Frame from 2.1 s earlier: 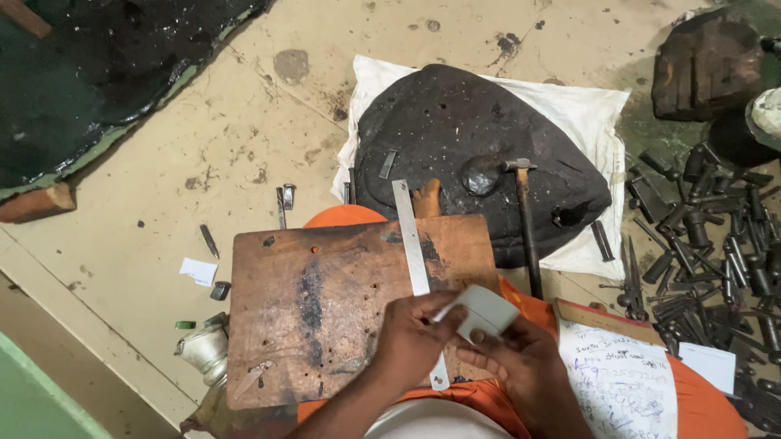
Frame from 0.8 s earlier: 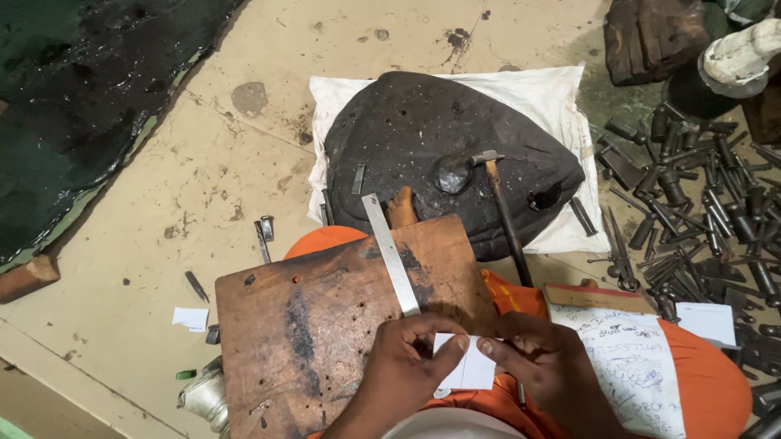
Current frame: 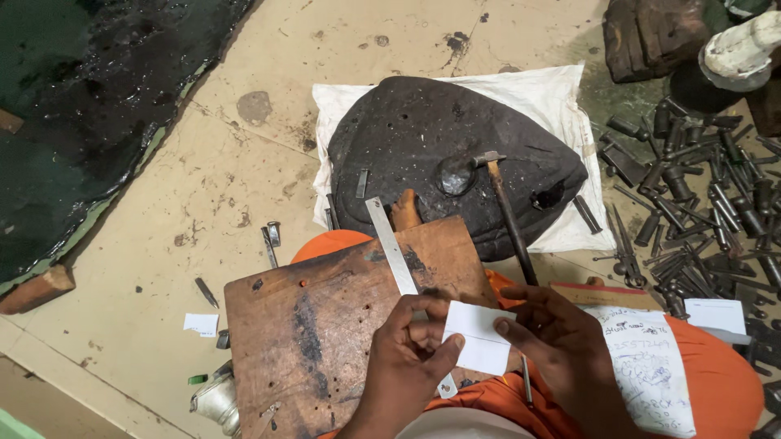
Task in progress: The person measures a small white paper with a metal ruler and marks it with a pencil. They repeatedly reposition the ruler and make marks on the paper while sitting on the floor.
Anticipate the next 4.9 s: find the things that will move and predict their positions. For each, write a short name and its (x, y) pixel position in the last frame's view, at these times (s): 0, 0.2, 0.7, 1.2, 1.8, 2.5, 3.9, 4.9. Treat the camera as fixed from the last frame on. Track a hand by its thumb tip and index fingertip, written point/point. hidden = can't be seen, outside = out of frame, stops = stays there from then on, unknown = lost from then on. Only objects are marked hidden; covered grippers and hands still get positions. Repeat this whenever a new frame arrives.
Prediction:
small white paper: (478, 337) (467, 328) (476, 335) (475, 335) (474, 342) (481, 355) (470, 366) (464, 371)
left hand: (457, 340)/(446, 313) (448, 334)/(446, 324) (462, 353)/(466, 336) (462, 353)/(463, 334) (462, 359)/(463, 343) (457, 356)/(454, 351) (450, 352)/(450, 355) (450, 356)/(459, 354)
right hand: (502, 328)/(506, 303) (500, 345)/(505, 331) (504, 348)/(500, 331) (503, 353)/(502, 332) (505, 346)/(501, 335) (508, 345)/(497, 339) (487, 366)/(484, 358) (477, 378)/(481, 364)

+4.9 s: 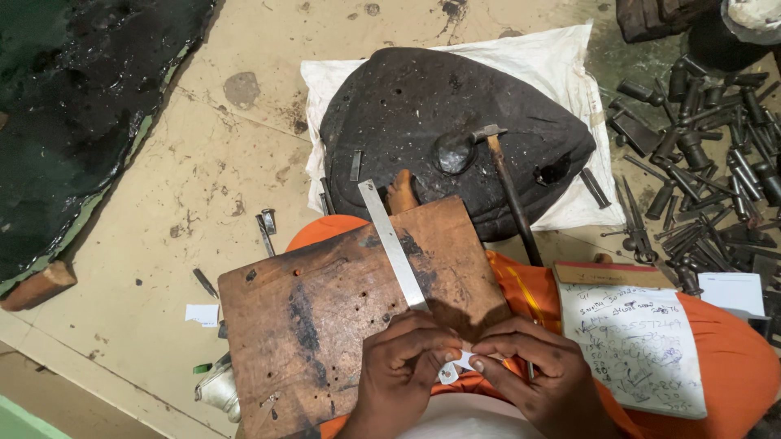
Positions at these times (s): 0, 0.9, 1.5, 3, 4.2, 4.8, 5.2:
small white paper: (463, 360) (441, 339) (470, 350) (485, 374) (449, 357) (460, 388) (461, 395)
left hand: (447, 345)/(456, 343) (423, 330)/(427, 331) (451, 351)/(452, 341) (478, 369)/(474, 366) (422, 330)/(426, 335) (459, 362)/(470, 340) (466, 369)/(475, 337)
right hand: (477, 367)/(480, 351) (509, 353)/(513, 344) (489, 362)/(492, 350) (481, 345)/(487, 356) (482, 366)/(484, 361) (484, 381)/(472, 325) (478, 391)/(470, 327)

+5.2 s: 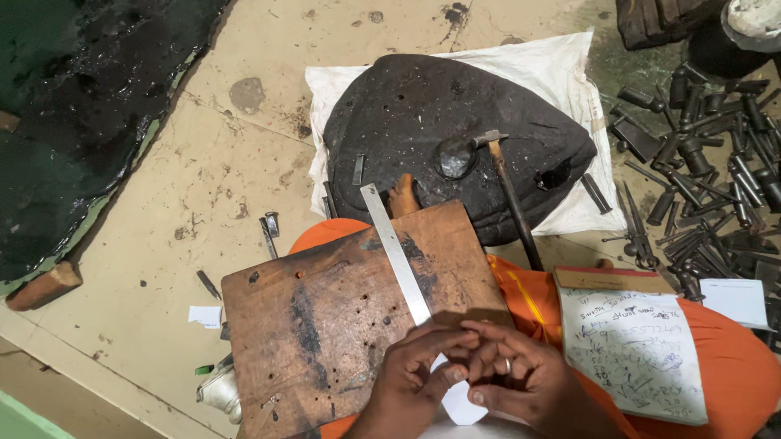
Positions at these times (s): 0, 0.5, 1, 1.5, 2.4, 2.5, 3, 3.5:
small white paper: (460, 398) (463, 362) (464, 380) (464, 388) (477, 391) (477, 391) (475, 383) (476, 371)
left hand: (465, 372)/(475, 339) (454, 355)/(454, 333) (460, 364)/(457, 362) (468, 367)/(467, 358) (476, 375)/(481, 373) (477, 375)/(482, 373) (464, 353)/(467, 356) (462, 342)/(465, 345)
right hand: (477, 394)/(470, 330) (478, 386)/(482, 323) (479, 396)/(479, 367) (486, 373)/(483, 358) (493, 378)/(492, 364) (493, 378)/(493, 366) (494, 358)/(491, 354) (495, 359)/(492, 343)

